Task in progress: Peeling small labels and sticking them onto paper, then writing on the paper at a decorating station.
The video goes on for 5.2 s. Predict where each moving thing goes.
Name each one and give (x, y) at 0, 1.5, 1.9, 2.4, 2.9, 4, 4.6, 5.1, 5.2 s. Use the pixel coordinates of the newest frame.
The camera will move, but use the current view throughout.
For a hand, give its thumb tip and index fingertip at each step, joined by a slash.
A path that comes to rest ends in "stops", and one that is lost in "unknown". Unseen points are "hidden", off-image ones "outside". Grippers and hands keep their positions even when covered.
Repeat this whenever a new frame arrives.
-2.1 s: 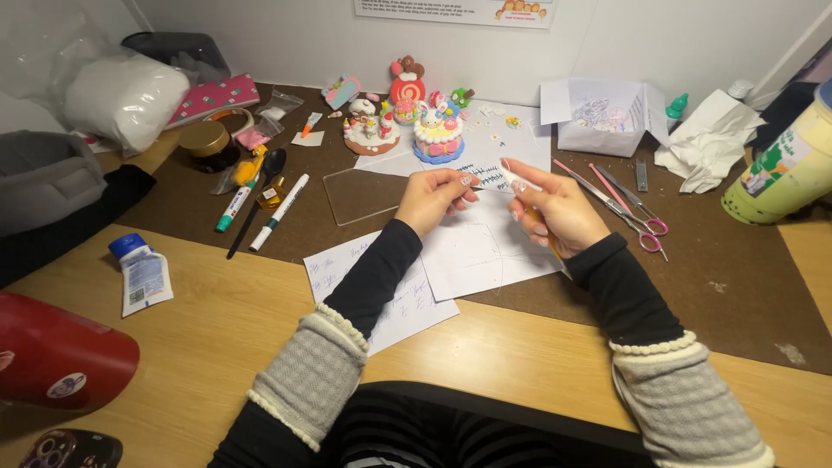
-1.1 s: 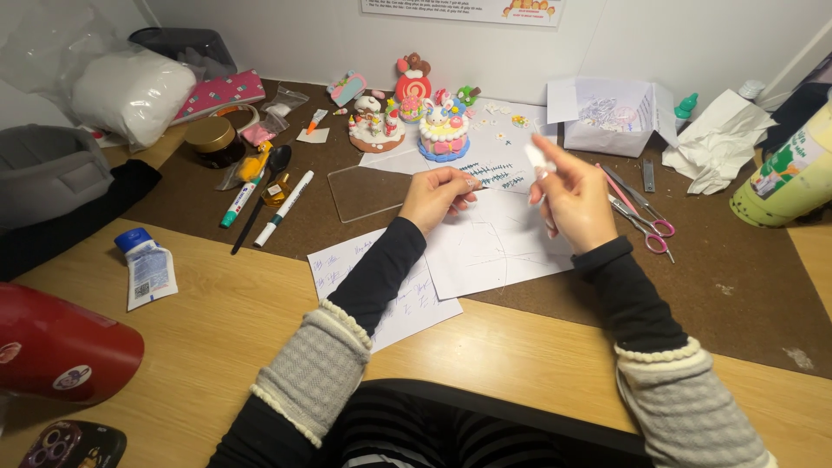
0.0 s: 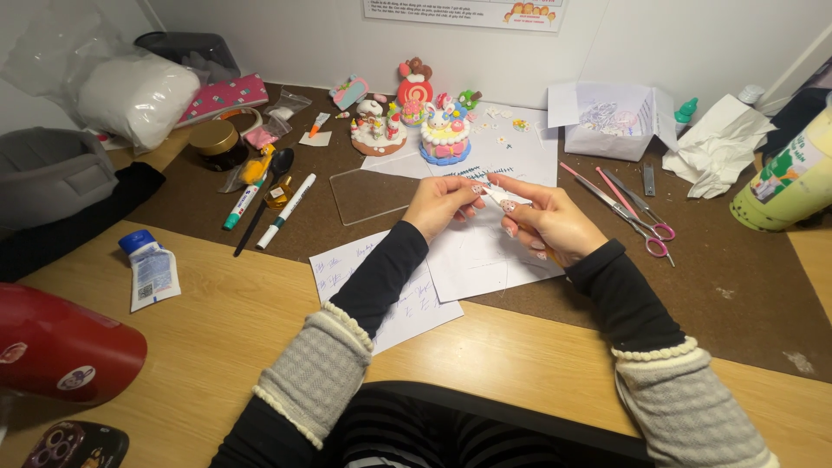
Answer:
yellow-handled craft knife: (515, 209) (526, 199) (538, 193) (652, 112) (563, 200) (540, 230) (549, 232) (533, 208) (527, 213)
thin white paper strip: (485, 190) (493, 190) (505, 183) (637, 116) hidden hidden hidden hidden hidden
thin white paper strip: hidden hidden hidden hidden hidden hidden (507, 229) (490, 190) (493, 187)
left hand: (478, 192)/(486, 190) (477, 194)/(482, 192) (479, 193)/(482, 191) (481, 192)/(485, 193) (470, 200)/(473, 202) (478, 214)/(486, 207) (499, 226)/(502, 221) (486, 188)/(488, 184) (492, 192)/(493, 187)
right hand: (509, 209)/(493, 176) (527, 196)/(506, 171) (539, 192)/(513, 167) (663, 115)/(634, 116) (575, 206)/(552, 185) (544, 227)/(518, 202) (549, 228)/(530, 204) (533, 209)/(518, 175) (519, 206)/(502, 171)

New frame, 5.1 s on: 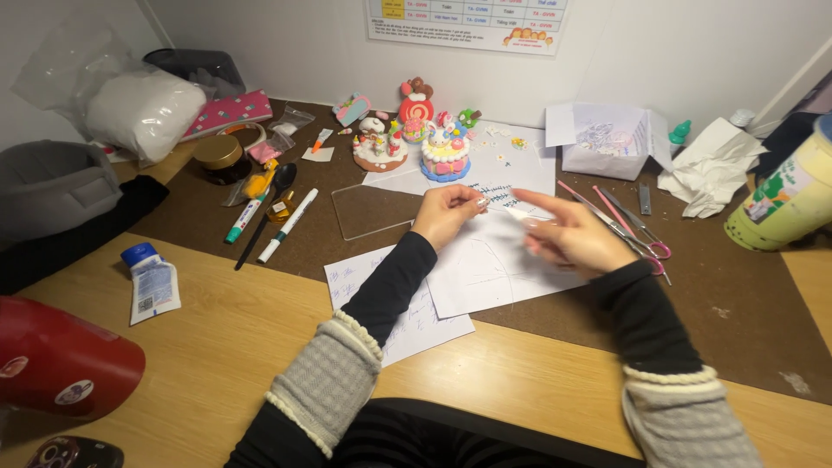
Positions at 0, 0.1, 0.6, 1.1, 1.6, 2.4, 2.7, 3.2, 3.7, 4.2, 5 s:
yellow-handled craft knife: (529, 224) (523, 229) (534, 233) (525, 237) (578, 179) (570, 186) (521, 227) (544, 208) (553, 198) (562, 187) (545, 214)
thin white paper strip: (487, 205) (491, 202) (500, 207) (496, 203) (493, 215) (497, 219) (496, 210) (498, 221) (499, 228) (498, 208) hidden
left hand: (484, 203)/(486, 199) (489, 207)/(490, 202) (494, 211)/(500, 209) (489, 208)/(498, 205) (484, 207)/(492, 211) (486, 208)/(494, 213) (489, 210)/(496, 215) (488, 209)/(495, 216) (491, 215)/(498, 223) (489, 202)/(495, 206) (574, 120)/(609, 85)
right hand: (529, 225)/(514, 192) (515, 222)/(498, 187) (523, 210)/(509, 186) (511, 216)/(498, 191) (579, 181)/(581, 146) (568, 186)/(568, 151) (521, 227)/(498, 199) (544, 215)/(528, 176) (562, 197)/(541, 165) (566, 191)/(560, 162) (552, 223)/(545, 193)

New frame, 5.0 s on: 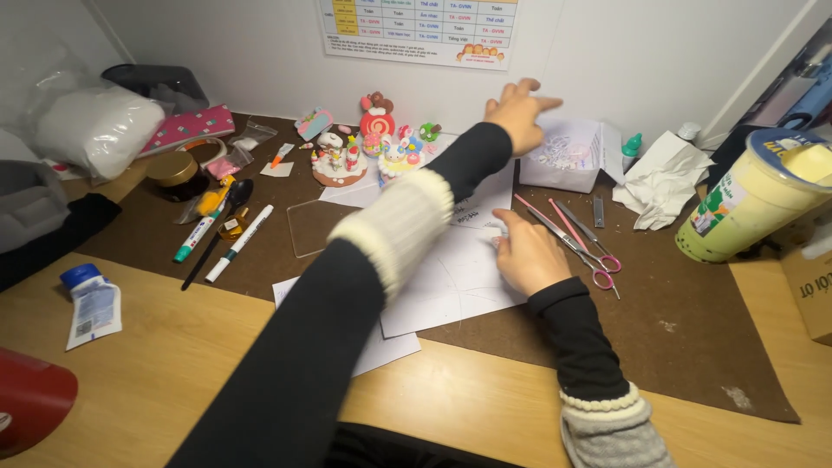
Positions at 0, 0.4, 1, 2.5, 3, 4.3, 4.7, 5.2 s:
yellow-handled craft knife: (497, 231) (493, 234) (493, 233) (456, 249) (474, 219) (450, 241) (490, 213) (426, 261)
thin white paper strip: hidden hidden (413, 242) (428, 221) (432, 233) (430, 235) (436, 237) (391, 200)
left hand: (528, 136)/(561, 101) (406, 231)/(415, 224) (404, 241)/(403, 241) (425, 226)/(433, 224) (420, 229)/(428, 230) (423, 234)/(431, 237) (423, 231)/(430, 234) (378, 204)/(387, 190)
right hand: (502, 240)/(497, 210) (499, 241)/(495, 218) (500, 237)/(494, 217) (445, 240)/(435, 209) (472, 224)/(465, 192) (453, 237)/(437, 213) (488, 213)/(475, 187) (435, 263)/(421, 231)

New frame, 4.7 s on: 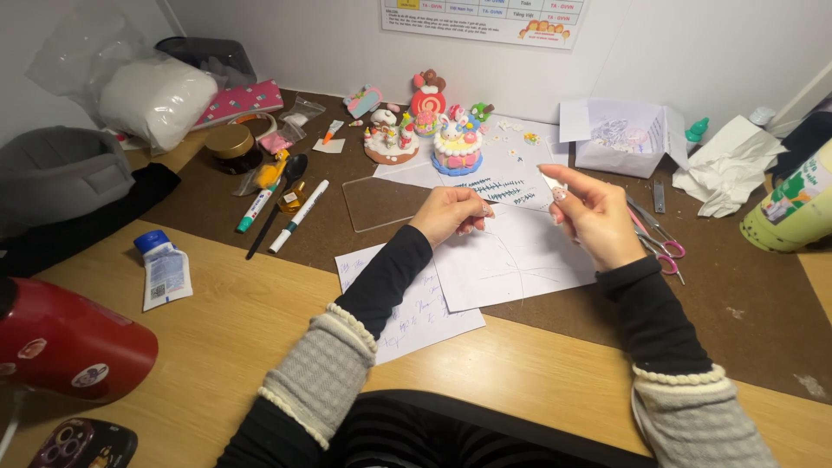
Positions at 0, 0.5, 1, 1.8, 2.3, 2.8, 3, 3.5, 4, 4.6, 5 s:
yellow-handled craft knife: (559, 194) (486, 241) (537, 233) (537, 220) (545, 204) (520, 214) (518, 209) (546, 194) (528, 208) (513, 212) (504, 214)
thin white paper strip: (498, 217) (450, 179) hidden hidden hidden hidden hidden hidden hidden hidden hidden
thin white paper strip: hidden hidden (490, 229) (503, 211) (503, 200) (496, 201) (497, 205) (498, 199) (477, 200) (491, 199) (485, 200)
left hand: (485, 211)/(491, 214) (438, 183)/(446, 169) (478, 227)/(484, 218) (499, 210)/(501, 209) (494, 200)/(502, 197) (496, 202)/(502, 198) (491, 204)/(497, 204) (491, 197)/(496, 197) (468, 202)/(474, 199) (485, 202)/(489, 200) (476, 203)/(481, 203)
right hand: (557, 194)/(545, 167) (496, 243)/(481, 211) (546, 236)/(531, 219) (542, 223)/(520, 199) (540, 201)/(524, 177) (517, 212)/(498, 187) (518, 211)/(503, 190) (545, 194)/(530, 166) (526, 209)/(507, 186) (512, 211)/(495, 186) (502, 211)/(485, 186)

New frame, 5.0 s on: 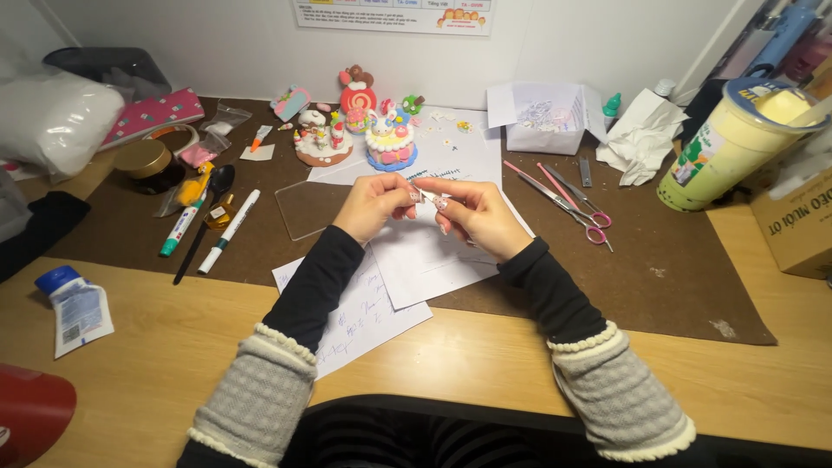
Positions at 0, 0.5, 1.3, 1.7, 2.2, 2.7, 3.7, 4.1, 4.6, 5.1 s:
yellow-handled craft knife: (441, 205) (448, 203) (445, 208) (477, 176) (481, 176) (480, 221) (472, 221) (451, 203) (470, 206) (456, 195)
thin white paper strip: (419, 194) (418, 192) (407, 193) (391, 227) (400, 241) stops
thin white paper strip: hidden hidden hidden hidden hidden hidden (426, 219) (427, 183) (430, 178) (432, 188)
left hand: (415, 197)/(420, 197) (416, 193)/(422, 192) (412, 194)/(420, 197) (396, 216)/(394, 221) (383, 224)/(385, 229) (392, 213)/(394, 210) (422, 217)/(418, 216) (425, 184)/(426, 183) (420, 178)/(427, 175) (424, 188)/(432, 188)
right hand: (439, 202)/(419, 179) (446, 204)/(429, 173) (445, 211)/(422, 181) (483, 176)/(459, 143) (488, 175)/(464, 146) (488, 220)/(468, 210) (477, 221)/(458, 210) (451, 206)/(437, 178) (456, 192)/(441, 169) (451, 192)/(441, 167)

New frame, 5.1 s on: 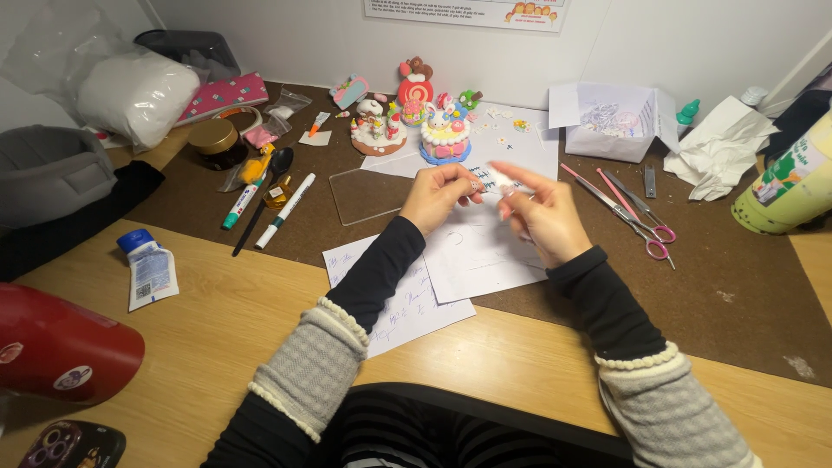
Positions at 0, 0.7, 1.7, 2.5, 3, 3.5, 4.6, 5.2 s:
yellow-handled craft knife: (510, 195) (525, 181) (513, 200) (537, 180) (528, 206) (490, 225) (553, 202) (509, 208)
thin white paper strip: (484, 186) (487, 192) (485, 188) (444, 227) hidden hidden hidden hidden
left hand: (476, 185)/(484, 186) (475, 187)/(484, 189) (474, 185)/(484, 188) (439, 223)/(439, 225) (441, 207)/(443, 208) (452, 212)/(453, 210) (489, 216)/(489, 218) (474, 196)/(474, 186)
right hand: (505, 191)/(497, 165) (528, 180)/(511, 147) (514, 202)/(498, 170) (540, 177)/(522, 152) (531, 205)/(507, 188) (492, 227)/(475, 210) (553, 207)/(551, 195) (506, 207)/(489, 186)

